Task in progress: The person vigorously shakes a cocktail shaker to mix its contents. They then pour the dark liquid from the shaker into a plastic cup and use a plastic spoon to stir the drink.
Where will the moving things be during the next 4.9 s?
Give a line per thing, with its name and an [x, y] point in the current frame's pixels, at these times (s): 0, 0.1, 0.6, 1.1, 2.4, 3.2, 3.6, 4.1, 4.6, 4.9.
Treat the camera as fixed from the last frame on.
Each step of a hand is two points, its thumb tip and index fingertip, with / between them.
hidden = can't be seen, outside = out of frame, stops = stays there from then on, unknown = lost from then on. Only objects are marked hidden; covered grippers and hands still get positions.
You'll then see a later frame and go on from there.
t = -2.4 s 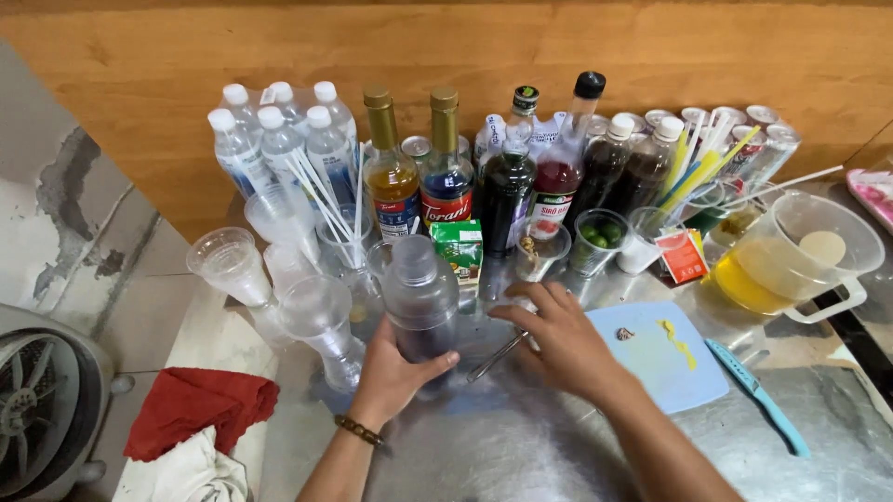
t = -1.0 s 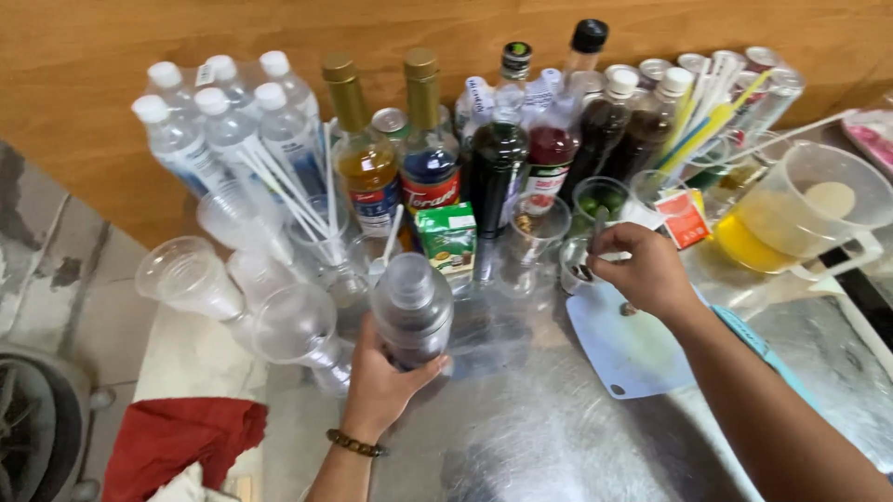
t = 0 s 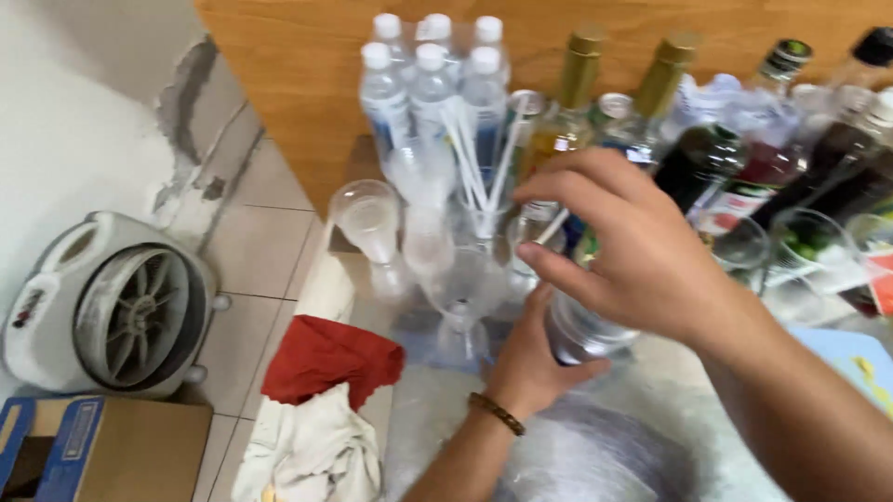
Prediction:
stack of clear plastic cups: [367, 220] [367, 220] [367, 220] [366, 219] [363, 219] [370, 200] [402, 167] [458, 242] [460, 269] [460, 269]
left hand: [608, 360]/[556, 273] [606, 362]/[552, 274] [592, 367]/[553, 279] [592, 368]/[555, 281] [518, 392]/[478, 351] [494, 325]/[462, 306] [471, 306]/[439, 294] [490, 298]/[432, 272] [388, 269]/[318, 235] [402, 258]/[339, 223]
right hand: [523, 250]/[517, 195] [486, 240]/[464, 188] [410, 234]/[371, 196] [409, 235]/[381, 186] [383, 240]/[326, 207] [389, 222]/[320, 168] [417, 188]/[340, 104] [485, 271]/[408, 214] [509, 287]/[448, 216] [600, 330]/[552, 235]

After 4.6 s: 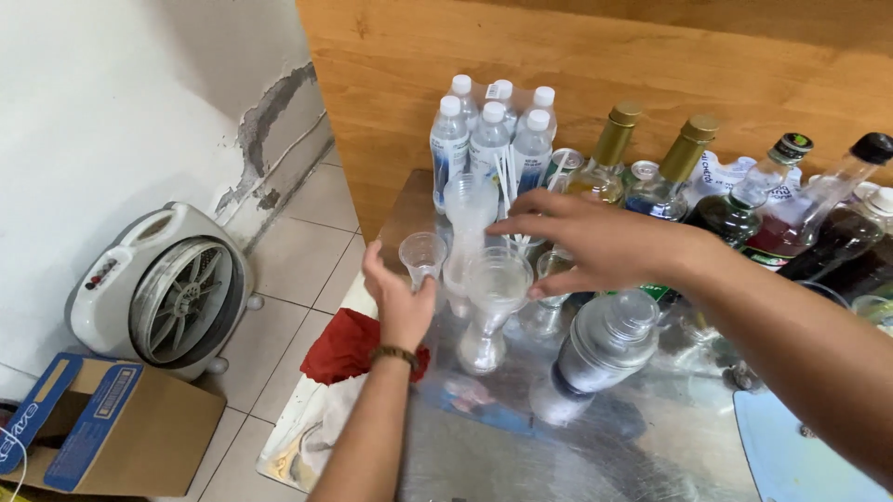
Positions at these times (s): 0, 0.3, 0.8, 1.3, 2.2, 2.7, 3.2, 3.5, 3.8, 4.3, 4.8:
clear cocktail shaker body: [590, 361] [590, 361] [590, 361] [590, 361] [596, 359] [589, 413] [545, 375] [547, 349] [584, 350] [636, 326] [677, 316]
clear shaker strainer lid: [617, 330] [617, 330] [617, 330] [617, 330] [622, 333] [634, 414] [646, 407] [663, 392] [712, 422] [753, 431] [772, 440]
small clear shaker cap: [633, 311] [633, 311] [633, 311] [633, 311] [634, 310] [698, 424] [830, 417] [773, 403] [798, 419] [794, 423] [803, 416]
single clear plastic cup: [423, 258] [425, 261] [515, 421] [681, 482] [693, 444] stops
left hand: [431, 280]/[379, 241] [444, 274]/[396, 236] [542, 457]/[473, 376] outside/[647, 426] [645, 389]/[569, 298] [629, 465]/[605, 361] [586, 429]/[611, 352] [568, 385]/[643, 339] [633, 361]/[676, 353] [690, 367]/[743, 363] [717, 372]/[781, 380]
right hand: [539, 298]/[497, 235] [613, 341]/[581, 260] [680, 460]/[693, 376] outside/[704, 450] [706, 455]/[777, 360] [640, 405]/[673, 393] [791, 408]/[804, 357] [734, 406]/[764, 359] [749, 427]/[779, 375] [749, 432]/[786, 392] [761, 421]/[797, 386]

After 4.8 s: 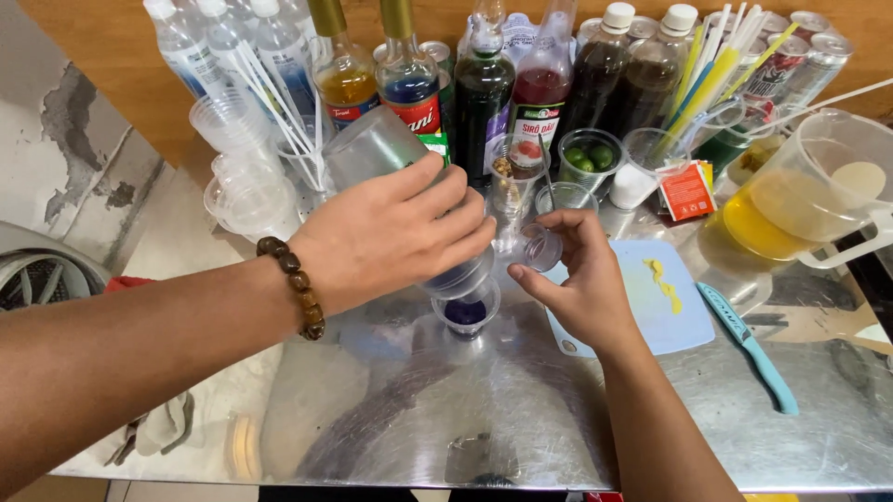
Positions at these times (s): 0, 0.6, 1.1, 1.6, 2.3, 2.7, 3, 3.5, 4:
clear cocktail shaker body: [393, 179] [412, 180] [427, 183] [456, 213] [462, 208] [463, 209] [470, 211] [449, 198] [357, 220]
clear shaker strainer lid: [459, 272] [460, 286] [458, 283] [460, 287] [465, 291] [465, 293] [469, 292] [454, 293] [444, 263]
small clear shaker cap: [536, 248] [522, 265] [510, 282] hidden hidden hidden hidden hidden hidden
left hand: [436, 225]/[486, 214] [431, 232]/[487, 235] [432, 225]/[498, 233] [410, 202]/[567, 152] [444, 274]/[479, 112] [442, 279]/[480, 122] [452, 275]/[479, 116] [482, 222]/[434, 115] [308, 197]/[344, 203]
right hand: [513, 266]/[542, 223] [506, 286]/[512, 241] [483, 303]/[503, 213] [446, 290]/[480, 194] [441, 302]/[475, 217] [444, 302]/[478, 217] [450, 303]/[484, 211] [437, 306]/[467, 211] [446, 318]/[459, 215]

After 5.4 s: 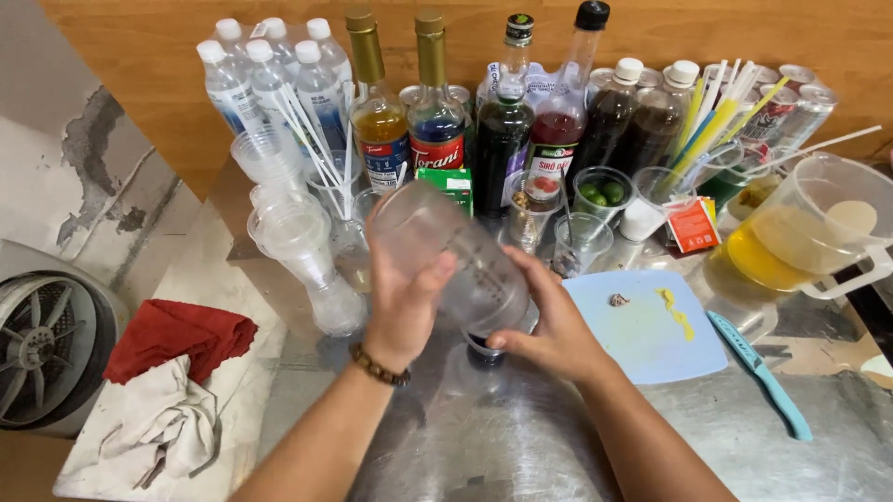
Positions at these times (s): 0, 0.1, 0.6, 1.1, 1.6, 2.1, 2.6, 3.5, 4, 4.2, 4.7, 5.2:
clear cocktail shaker body: [437, 247] [413, 273] [401, 303] [421, 352] [414, 403] [423, 416] [423, 413] [405, 402] [337, 358] [346, 356] [341, 342] [341, 342]
clear shaker strainer lid: [502, 312] [501, 313] [502, 293] [450, 268] [429, 298] [443, 285] [446, 282] [494, 276] [527, 272] [525, 279] [496, 316] [491, 326]
left hand: [448, 263]/[410, 201] [420, 279]/[384, 231] [386, 332]/[340, 272] [449, 404]/[404, 333] [433, 457]/[445, 387] [403, 432]/[410, 343] [396, 418]/[442, 346] [384, 433]/[407, 337] [377, 392]/[298, 336] [382, 390]/[306, 337] [364, 401]/[253, 401] [487, 389]/[451, 309]
right hand: [489, 345]/[494, 248] [479, 356]/[487, 254] [480, 336]/[488, 238] [405, 325]/[437, 231] [412, 330]/[409, 280] [433, 304]/[424, 263] [442, 299]/[426, 263] [534, 236]/[466, 266] [573, 242]/[522, 251] [558, 270]/[520, 259] [487, 352]/[510, 283] [479, 365]/[498, 290]

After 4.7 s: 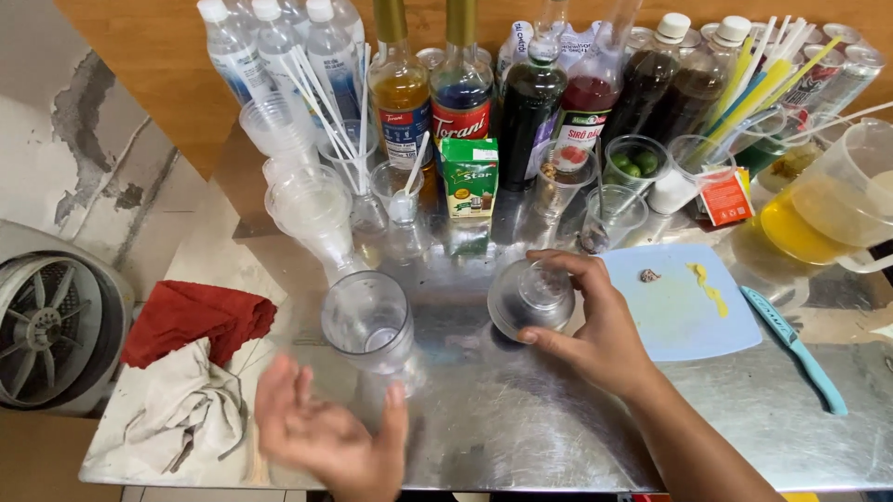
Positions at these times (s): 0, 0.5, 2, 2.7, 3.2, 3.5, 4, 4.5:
clear shaker strainer lid: [532, 297] [524, 307] [497, 265] [509, 302] [501, 319] [500, 310] [491, 304] [503, 283]
white plastic spoon: [413, 172] [413, 172] [413, 172] [413, 172] [408, 185] [407, 183] [403, 140] [631, 215]
left hand: [400, 387]/[288, 390] [520, 371]/[483, 290] [513, 284]/[460, 234] [473, 307]/[479, 279] [446, 304]/[472, 278] [441, 296]/[493, 290] [439, 297]/[482, 294] [452, 267]/[475, 275]
right hand: [523, 334]/[545, 262] [513, 347]/[531, 269] [643, 249]/[660, 223] [478, 163]/[469, 135] [439, 158]/[436, 159] [434, 156]/[434, 157] [416, 105]/[418, 94] [682, 182]/[744, 168]

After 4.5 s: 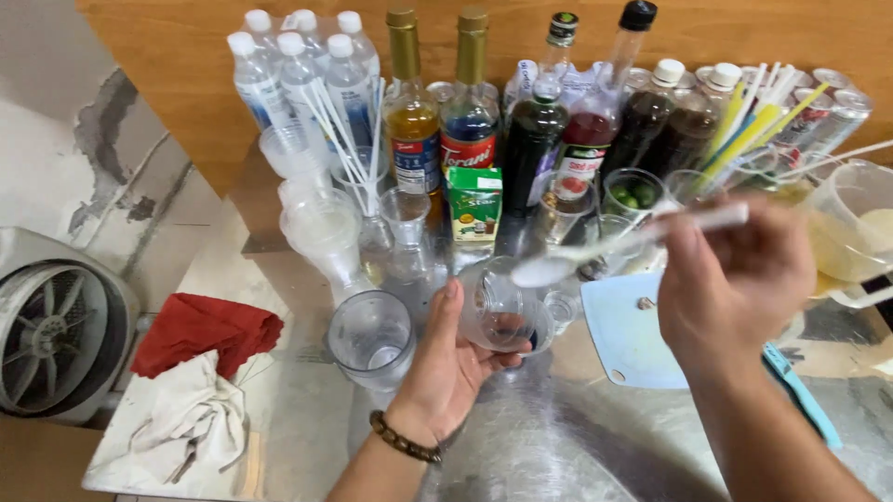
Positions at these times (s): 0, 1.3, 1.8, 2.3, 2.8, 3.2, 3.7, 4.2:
clear shaker strainer lid: [501, 304] [528, 301] [522, 295] [525, 293] [523, 287] [524, 286] [528, 278] [531, 275]
white plastic spoon: [621, 244] [568, 321] [566, 317] [567, 317] [565, 329] [577, 326] [573, 323] [581, 318]
left hand: [453, 288]/[474, 295] [523, 267]/[498, 256] [515, 268]/[493, 245] [518, 268]/[489, 241] [523, 272]/[484, 237] [534, 275]/[482, 236] [540, 281]/[481, 227] [542, 280]/[496, 226]
right hand: [668, 216]/[724, 205] [600, 370]/[625, 373] [601, 365]/[620, 369] [596, 365]/[614, 368] [601, 378]/[614, 379] [601, 365]/[614, 375] [597, 362]/[608, 368] [614, 365]/[630, 367]

